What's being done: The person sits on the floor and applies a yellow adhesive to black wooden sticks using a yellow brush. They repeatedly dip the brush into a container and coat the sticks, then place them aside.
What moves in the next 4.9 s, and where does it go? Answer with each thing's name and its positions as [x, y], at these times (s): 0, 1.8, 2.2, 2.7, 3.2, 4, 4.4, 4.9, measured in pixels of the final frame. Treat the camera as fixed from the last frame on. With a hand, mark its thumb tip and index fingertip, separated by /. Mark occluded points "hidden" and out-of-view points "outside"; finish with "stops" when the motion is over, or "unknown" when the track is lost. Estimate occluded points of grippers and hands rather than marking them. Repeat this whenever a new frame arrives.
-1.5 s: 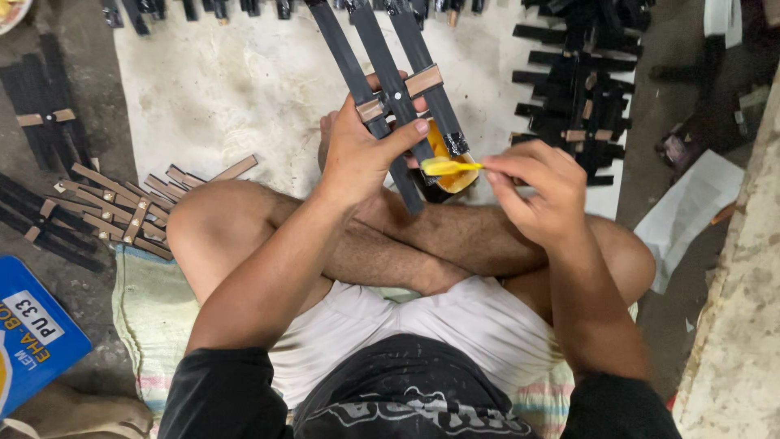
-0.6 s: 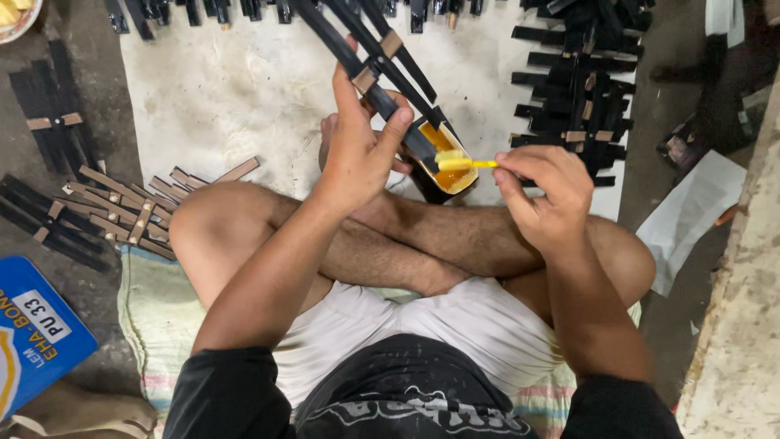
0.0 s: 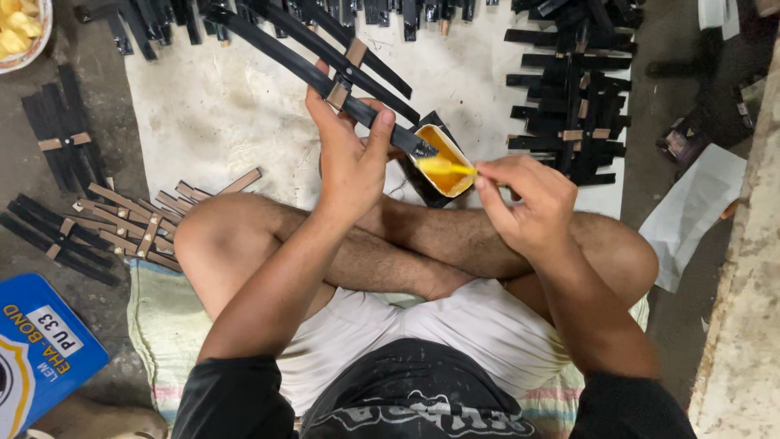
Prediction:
yellow glue brush: [463, 171] hidden [446, 147] [475, 161] [580, 98] [479, 139] [505, 177] [488, 137]
black three-strip piece with tan crossband: [346, 72] hidden hidden [582, 127] stops
black three-strip piece with tan crossband: [149, 235] [149, 235] [80, 219] [13, 283] [343, 159] [408, 212] [419, 211] [398, 213]
left hand: [390, 117]/[324, 68] [109, 207]/[101, 208] [156, 205]/[97, 212] [4, 259]/[14, 245] [320, 99]/[326, 72] [417, 157]/[419, 132] [411, 141]/[424, 138] [425, 170]/[420, 153]
right hand: [480, 173]/[481, 164] [338, 134]/[330, 126] [402, 147]/[407, 109] [498, 175]/[495, 166] [578, 121]/[587, 116] [492, 144]/[496, 135] [469, 177]/[478, 165] [498, 152]/[503, 136]

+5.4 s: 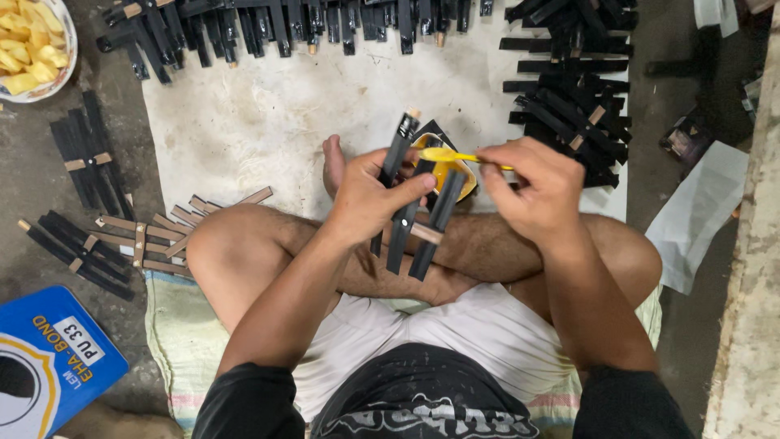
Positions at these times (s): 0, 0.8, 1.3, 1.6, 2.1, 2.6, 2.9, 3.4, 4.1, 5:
yellow glue brush: [466, 157] [513, 145] [488, 153] [477, 142] [537, 141] [465, 178] [508, 196] [453, 174] [453, 178] [436, 201]
black three-strip piece with tan crossband: [406, 223] [404, 209] [395, 217] [398, 223] [446, 147] [349, 105] [344, 100] [372, 115] [377, 108] [378, 103]
left hand: [425, 178]/[421, 159] [427, 180]/[410, 158] [425, 182]/[402, 155] [427, 183]/[404, 158] [441, 169]/[447, 146] [387, 142]/[378, 118] [383, 132]/[377, 114] [402, 143]/[400, 144] [400, 145]/[401, 117] [387, 134]/[402, 108]
right hand: [493, 156]/[489, 144] [503, 159]/[512, 140] [503, 155]/[504, 146] [488, 160]/[492, 147] [481, 165]/[487, 155] [477, 176]/[473, 174] [511, 191]/[510, 184] [476, 173]/[474, 168] [475, 179]/[472, 171] [458, 199]/[453, 191]

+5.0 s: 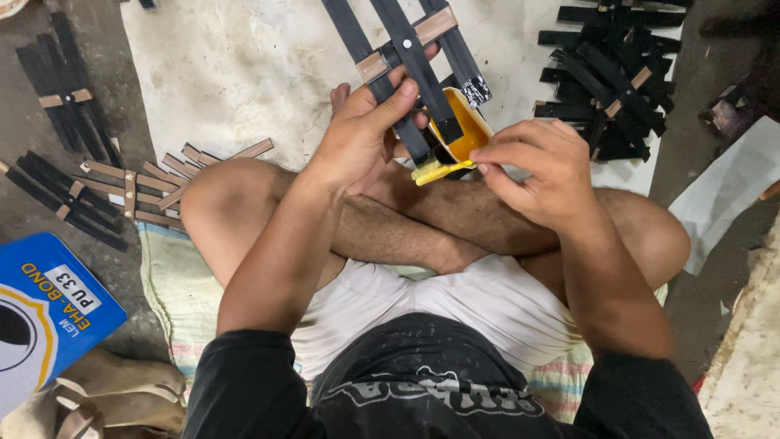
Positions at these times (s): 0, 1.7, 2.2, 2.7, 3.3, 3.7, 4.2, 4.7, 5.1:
yellow glue brush: [461, 166] hidden [492, 134] [597, 181] [599, 227] [553, 221] [497, 238] [519, 238] [488, 257]
black three-strip piece with tan crossband: [130, 194] [103, 171] [73, 206] [103, 278] [462, 246] [406, 278] [406, 325] [418, 326] [409, 314]
left hand: [413, 84]/[432, 52] [118, 153]/[93, 167] [111, 196]/[75, 190] [147, 293]/[129, 266] [308, 255]/[403, 210] [400, 218]/[404, 189] [429, 264]/[437, 228] [432, 293]/[442, 281] [430, 277]/[430, 257]
right hand: [485, 164]/[481, 155] [353, 71]/[341, 67] [521, 139]/[519, 133] [560, 208]/[568, 182] [517, 241]/[522, 227] [540, 242]/[548, 224] [518, 244]/[519, 237] [532, 246]/[535, 235] [513, 260]/[511, 254]

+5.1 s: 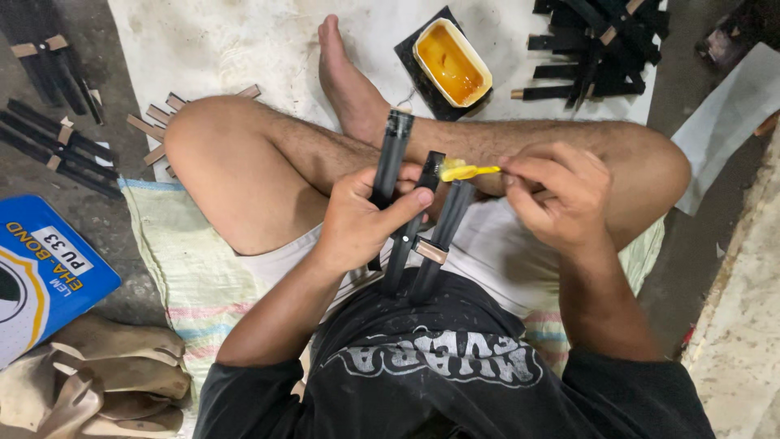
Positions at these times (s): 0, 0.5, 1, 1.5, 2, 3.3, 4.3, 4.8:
yellow glue brush: [485, 171] [507, 149] [491, 200] [501, 162] [521, 183] [487, 229] [466, 207] [493, 227]
black three-strip piece with tan crossband: [406, 239] [410, 251] [411, 238] [411, 244] [425, 161] [361, 102] [369, 99] [361, 100]
left hand: [425, 195]/[425, 177] [436, 229]/[427, 208] [440, 224]/[427, 185] [435, 226]/[426, 192] [432, 195]/[446, 176] [395, 155]/[403, 131] [402, 156]/[424, 121] [401, 160]/[425, 130]
right hand: [511, 173]/[509, 163] [521, 160]/[524, 146] [523, 201]/[522, 191] [522, 184]/[523, 168] [471, 197]/[478, 182] [510, 217]/[502, 206] [492, 206]/[493, 195] [515, 219]/[515, 206]

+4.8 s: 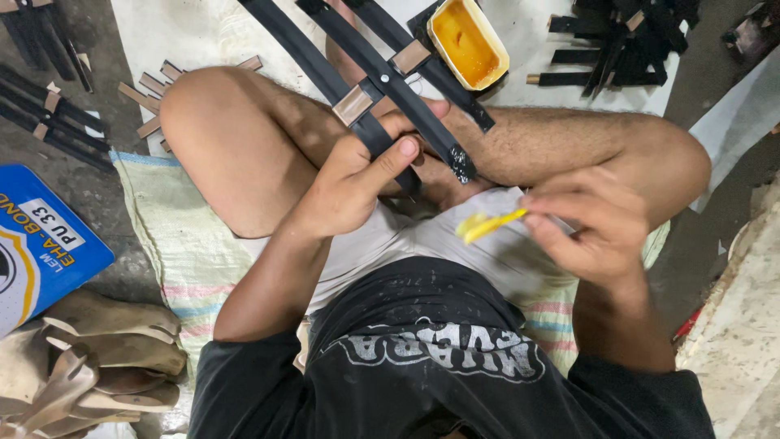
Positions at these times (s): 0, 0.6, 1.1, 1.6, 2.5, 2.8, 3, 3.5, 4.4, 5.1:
yellow glue brush: [505, 219] [556, 221] [598, 125] outside outside outside [512, 33] [557, 87] [506, 164] [534, 212]
black three-strip piece with tan crossband: [384, 78] [412, 87] [554, 114] outside outside stops
black three-strip piece with tan crossband: [27, 10] [27, 10] [27, 10] [27, 10] outside outside outside [314, 189] [421, 214] [425, 245]
left hand: [414, 145]/[440, 114] [426, 159]/[444, 148] [452, 180]/[458, 129] [306, 95]/[282, 44] unknown
right hand: [528, 212]/[530, 198] [540, 218]/[544, 183] [543, 130]/[550, 116] [658, 14]/[674, 20] [659, 5]/outside [615, 15]/outside [540, 48]/[535, 34] [567, 88]/[568, 78] [536, 166]/[545, 155] [473, 217]/[480, 204]

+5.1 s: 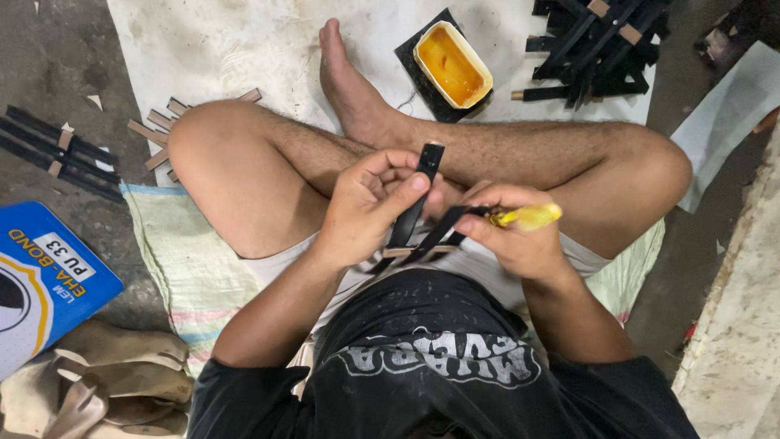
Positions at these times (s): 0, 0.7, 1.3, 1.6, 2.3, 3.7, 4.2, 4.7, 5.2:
yellow glue brush: [518, 217] [478, 169] [508, 154] [491, 203] [519, 201] [454, 199] [445, 193] [456, 204] [554, 191]
black three-strip piece with tan crossband: [417, 252] [392, 241] [395, 250] [392, 233] [390, 234] [367, 129] [365, 126] [365, 123] [380, 147]
left hand: [424, 188]/[427, 167] [430, 206]/[433, 183] [425, 225]/[427, 193] [426, 221]/[408, 183] [423, 199]/[401, 156] [402, 158]/[400, 143] [399, 167]/[402, 136] [403, 163]/[403, 129] [417, 198]/[417, 168]
right hand: [462, 225]/[467, 213] [510, 174]/[509, 166] [526, 164]/[525, 151] [522, 201]/[520, 194] [495, 209]/[496, 181] [486, 202]/[478, 193] [472, 196]/[467, 187] [488, 205]/[483, 199] [563, 194]/[573, 182]

